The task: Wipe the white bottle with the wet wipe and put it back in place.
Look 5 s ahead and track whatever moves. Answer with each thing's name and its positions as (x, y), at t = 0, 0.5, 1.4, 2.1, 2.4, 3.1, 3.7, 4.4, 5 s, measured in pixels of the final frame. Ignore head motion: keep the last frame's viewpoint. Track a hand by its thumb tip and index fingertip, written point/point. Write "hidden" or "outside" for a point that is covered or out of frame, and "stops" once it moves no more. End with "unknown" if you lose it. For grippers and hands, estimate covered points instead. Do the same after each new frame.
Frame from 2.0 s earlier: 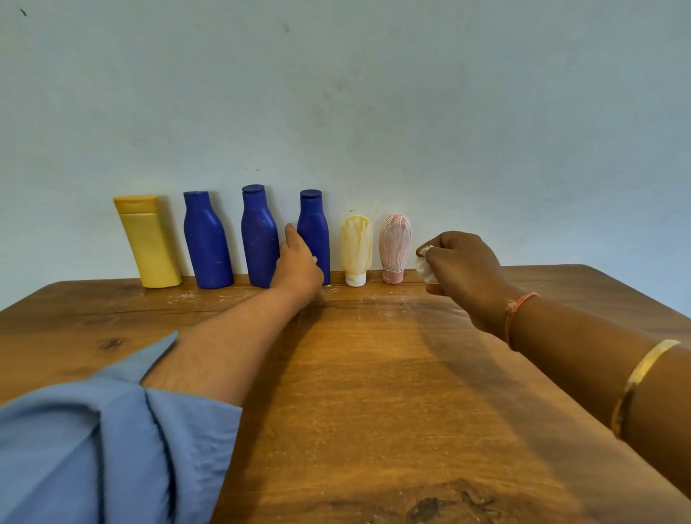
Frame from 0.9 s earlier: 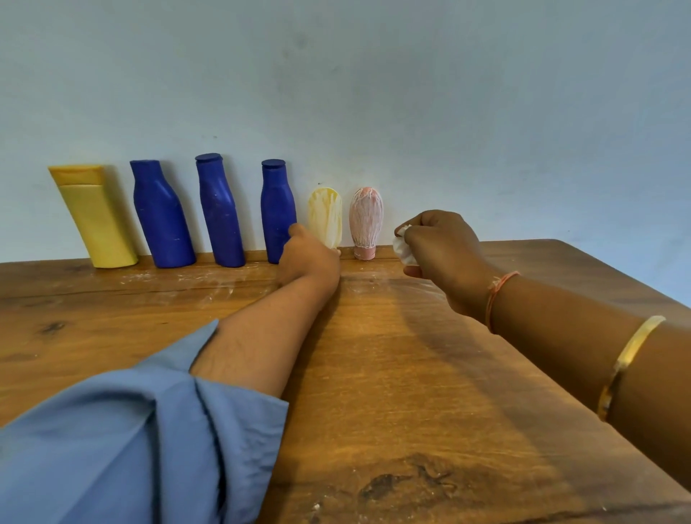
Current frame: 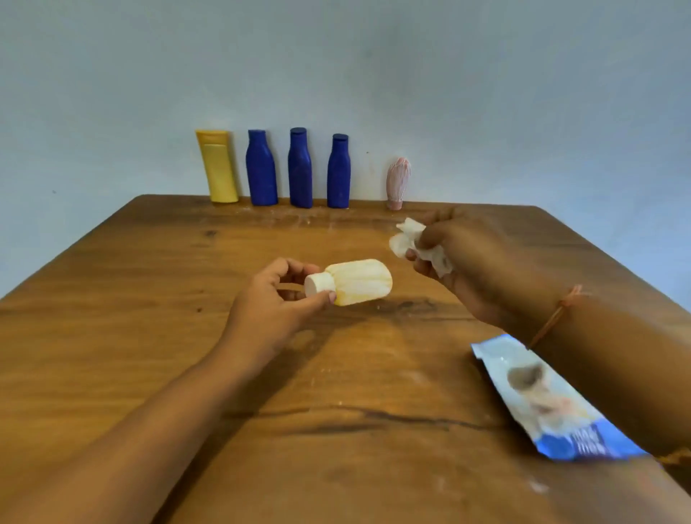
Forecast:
small yellow bottle with white cap: (351, 282) (333, 362) (361, 372) (362, 367) (342, 368) (355, 367) (354, 366) (339, 367) (340, 363)
white wet wipe: (416, 244) (344, 324) hidden hidden hidden hidden hidden hidden (376, 339)
left hand: (334, 294)/(322, 274) (320, 364)/(317, 328) (320, 361)/(326, 336) (323, 365)/(323, 339) (323, 358)/(321, 335) (319, 350)/(319, 337) (319, 354)/(319, 340) (323, 365)/(327, 330) (323, 357)/(320, 330)
right hand: (415, 243)/(408, 226) (359, 322)/(346, 297) (320, 384)/(308, 315) (339, 378)/(328, 311) (371, 392)/(377, 323) (322, 402)/(319, 327) (319, 407)/(313, 330) (364, 380)/(367, 313) (385, 366)/(377, 302)

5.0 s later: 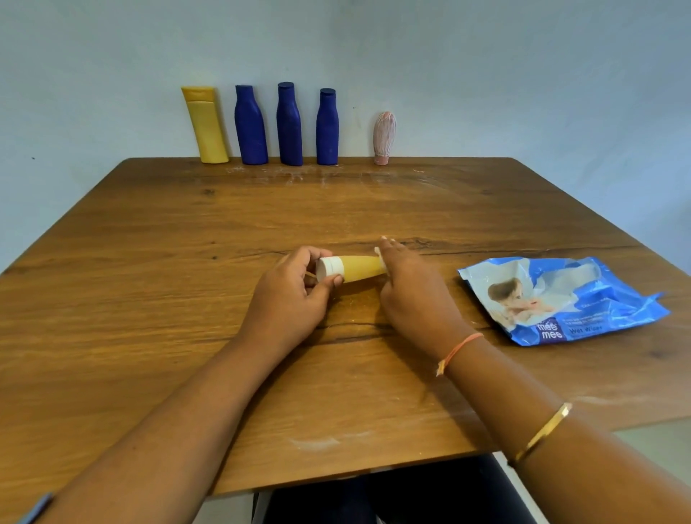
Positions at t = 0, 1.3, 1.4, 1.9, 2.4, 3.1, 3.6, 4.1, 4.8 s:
small yellow bottle with white cap: (356, 268) (356, 268) (354, 270) (353, 273) (349, 272) (355, 272) (346, 272) (376, 263) (353, 272)
white wet wipe: (380, 257) (377, 266) (374, 268) hidden hidden hidden hidden hidden (365, 261)
left hand: (337, 273)/(333, 253) (340, 273)/(334, 247) (341, 279)/(333, 252) (341, 283)/(332, 255) (339, 288)/(333, 258) (334, 283)/(331, 256) stops
right hand: (389, 277)/(379, 228) (382, 272)/(379, 228) (377, 273)/(377, 230) (377, 277)/(371, 227) (365, 277)/(356, 228) (386, 277)/(380, 233) (356, 278)/(350, 228) (335, 282)/(324, 231) (368, 255)/(344, 228)

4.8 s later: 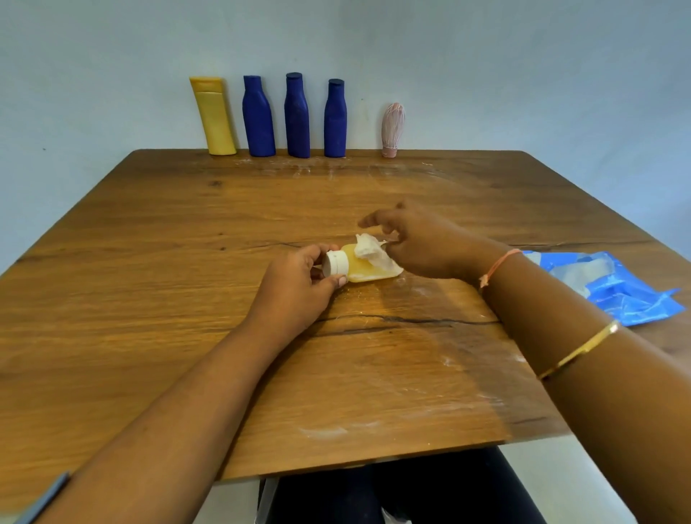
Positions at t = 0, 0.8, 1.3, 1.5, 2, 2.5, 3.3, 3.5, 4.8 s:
small yellow bottle with white cap: (362, 264) (356, 260) (379, 258) (353, 263) (366, 254) (369, 257) (362, 263) (374, 260) (355, 264)
left hand: (345, 275)/(340, 243) (346, 267)/(343, 239) (344, 281)/(349, 244) (344, 278)/(344, 242) (335, 263)/(341, 247) (334, 264)/(340, 245) (341, 274)/(341, 240) (337, 273)/(340, 244) (347, 276)/(344, 250)
right hand: (377, 247)/(353, 220) (375, 249)/(368, 232) (353, 291)/(341, 232) (364, 287)/(349, 232) (334, 300)/(321, 238) (332, 296)/(318, 237) (397, 271)/(385, 234) (346, 290)/(331, 239) (368, 271)/(356, 226)

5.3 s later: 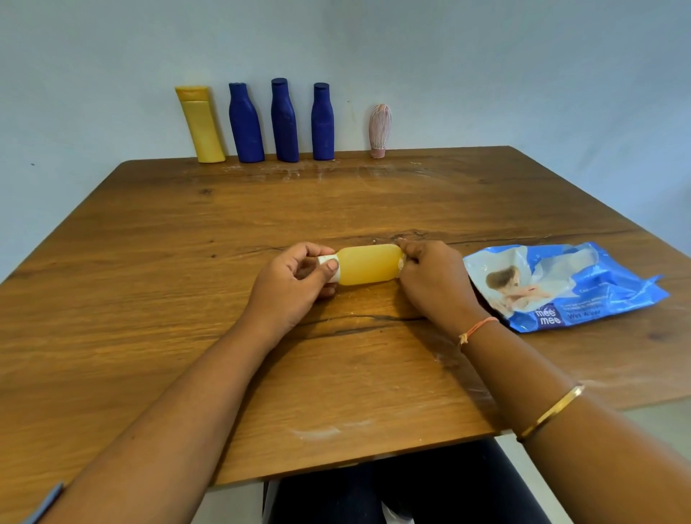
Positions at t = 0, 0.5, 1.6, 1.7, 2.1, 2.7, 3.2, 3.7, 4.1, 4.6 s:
small yellow bottle with white cap: (363, 265) (380, 256) (356, 269) (351, 268) (356, 269) (356, 269) (372, 267) (354, 263) (355, 266) (360, 255)
white wet wipe: (402, 263) hidden hidden hidden hidden hidden hidden (374, 248) (384, 253) (399, 237)
left hand: (337, 264)/(339, 253) (339, 277)/(341, 263) (337, 262)/(334, 255) (338, 264)/(335, 257) (341, 279)/(335, 253) (340, 281)/(334, 253) (336, 275)/(335, 258) (340, 261)/(331, 267) (335, 259)/(333, 267) (330, 256)/(334, 254)
right hand: (405, 258)/(394, 239) (337, 274)/(327, 226) (385, 284)/(375, 245) (361, 295)/(347, 251) (388, 273)/(379, 236) (391, 283)/(383, 245) (331, 284)/(317, 235) (386, 274)/(373, 231) (395, 260)/(385, 226) (403, 251)/(386, 226)

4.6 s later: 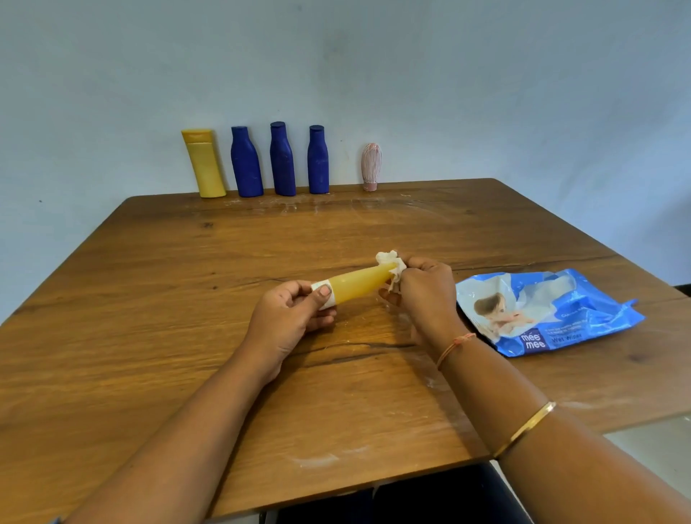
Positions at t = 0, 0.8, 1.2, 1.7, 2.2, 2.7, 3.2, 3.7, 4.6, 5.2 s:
small yellow bottle with white cap: (354, 285) (324, 284) (327, 279) (329, 280) (328, 279) (305, 260) (296, 266) (299, 260) (296, 264) (314, 259)
white wet wipe: (391, 267) (316, 257) (340, 256) (345, 260) (348, 268) (356, 284) (324, 271) (332, 265) (322, 274) (344, 279)
left hand: (326, 287)/(330, 285) (329, 287)/(329, 269) (335, 287)/(329, 283) (334, 286)/(332, 275) (335, 285)/(333, 273) (304, 263)/(303, 252) (296, 266)/(296, 259) (297, 260)/(305, 257) (296, 254)/(302, 259) (301, 262)/(295, 252)
right hand: (395, 280)/(378, 257) (331, 272)/(310, 236) (348, 259)/(335, 239) (351, 265)/(344, 237) (353, 268)/(346, 242) (362, 285)/(346, 269) (324, 290)/(328, 239) (325, 292)/(318, 253) (322, 304)/(307, 275) (343, 267)/(334, 259)

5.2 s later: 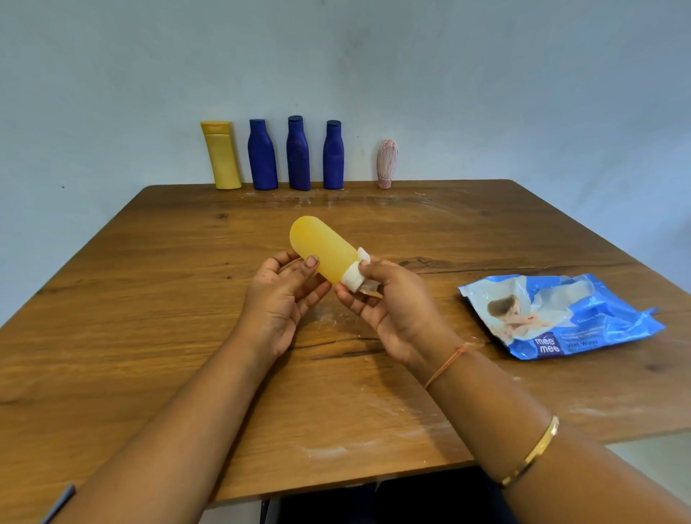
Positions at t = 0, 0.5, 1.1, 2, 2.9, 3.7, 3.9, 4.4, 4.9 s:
small yellow bottle with white cap: (328, 253) (312, 254) (325, 262) (314, 259) (312, 274) (315, 267) (309, 263) (321, 266) (336, 226)
white wet wipe: (357, 274) (347, 258) (357, 235) (343, 268) hidden hidden hidden (356, 290) (377, 267)
left hand: (316, 256)/(309, 245) (311, 253)/(312, 240) (345, 283)/(327, 230) (338, 272)/(311, 226) (337, 280)/(323, 237) (338, 278)/(317, 231) (335, 273)/(306, 228) (327, 286)/(329, 231) (348, 239)/(338, 234)
right hand: (358, 263)/(348, 254) (333, 267)/(334, 231) (362, 231)/(346, 227) (355, 276)/(343, 234) (338, 278)/(319, 240) (343, 265)/(327, 222) (339, 269)/(333, 232) (340, 264)/(336, 278) (361, 243)/(352, 251)

